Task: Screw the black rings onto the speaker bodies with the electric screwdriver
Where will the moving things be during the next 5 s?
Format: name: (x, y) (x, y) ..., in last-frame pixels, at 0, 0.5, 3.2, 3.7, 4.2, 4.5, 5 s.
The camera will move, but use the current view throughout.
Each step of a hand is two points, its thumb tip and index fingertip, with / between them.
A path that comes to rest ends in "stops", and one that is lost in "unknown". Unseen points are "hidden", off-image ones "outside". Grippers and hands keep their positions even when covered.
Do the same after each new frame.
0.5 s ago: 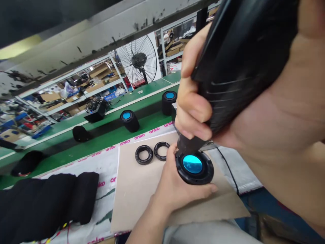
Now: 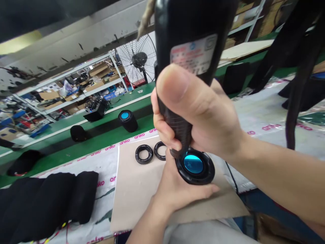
black electric screwdriver: hidden hidden hidden hidden (215, 150) (167, 150) (144, 151)
black cylindrical speaker with blue cone: (196, 167) (194, 167) (91, 135) (96, 132) stops
black cylindrical speaker with blue cone: (127, 121) (127, 121) (127, 121) (127, 121) (88, 125) (118, 182) (130, 185)
black plastic ring: (161, 150) (161, 150) (161, 150) (161, 150) (161, 150) (152, 153) (141, 157)
left hand: (220, 186)/(184, 142) (222, 191)/(179, 143) (93, 123)/(88, 124) (105, 114)/(102, 110) (100, 131)/(77, 109) (130, 192)/(101, 165) (140, 208)/(123, 165)

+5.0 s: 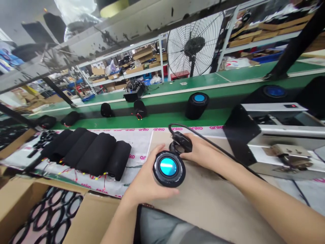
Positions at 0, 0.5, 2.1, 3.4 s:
black electric screwdriver: (184, 143) (229, 169) (221, 167) hidden
black cylindrical speaker with blue cone: (169, 169) (195, 176) (196, 175) (272, 197)
black plastic ring: (176, 148) (196, 169) (196, 172) (257, 196)
left hand: (181, 194)/(165, 148) (215, 210)/(192, 147) (216, 205)/(190, 155) outside/(267, 166)
right hand: (182, 154)/(180, 137) (214, 185)/(197, 161) (208, 183)/(199, 161) unknown

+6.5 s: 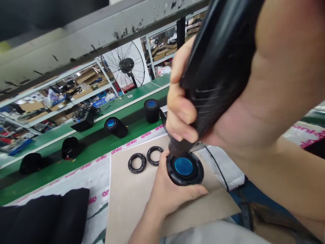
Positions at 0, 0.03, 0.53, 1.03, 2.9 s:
black electric screwdriver: hidden hidden hidden (221, 72) (291, 30)
left hand: (209, 187)/(177, 150) (209, 188)/(177, 150) (208, 187)/(174, 145) (210, 190)/(168, 148) (213, 196)/(168, 147)

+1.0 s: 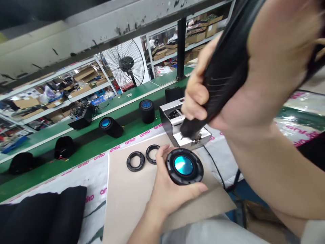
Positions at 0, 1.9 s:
black electric screwdriver: (226, 68) (289, 33)
left hand: (209, 187)/(168, 147) (212, 193)/(168, 146)

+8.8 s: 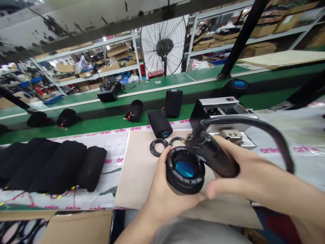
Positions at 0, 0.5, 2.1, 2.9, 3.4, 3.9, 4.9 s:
black electric screwdriver: hidden (212, 160) outside hidden outside hidden hidden
black cylindrical speaker with blue cone: (185, 172) (184, 171) (216, 166) (227, 157) stops
black plastic ring: (185, 167) (184, 169) (216, 166) (227, 157) stops
left hand: (203, 197)/(168, 148) (205, 201)/(175, 148) (239, 190)/(206, 146) (254, 178)/(219, 140) (252, 178)/(216, 141) (248, 176)/(211, 138) (256, 181)/(215, 141)

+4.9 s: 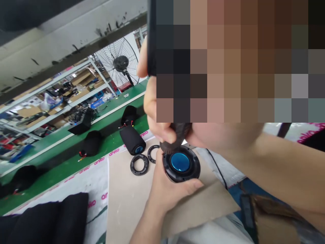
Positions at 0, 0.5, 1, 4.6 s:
black cylindrical speaker with blue cone: (181, 164) (181, 165) (181, 164) (112, 125)
left hand: (204, 181)/(173, 147) (205, 183)/(167, 141) (207, 185)/(164, 145) (115, 120)/(112, 121)

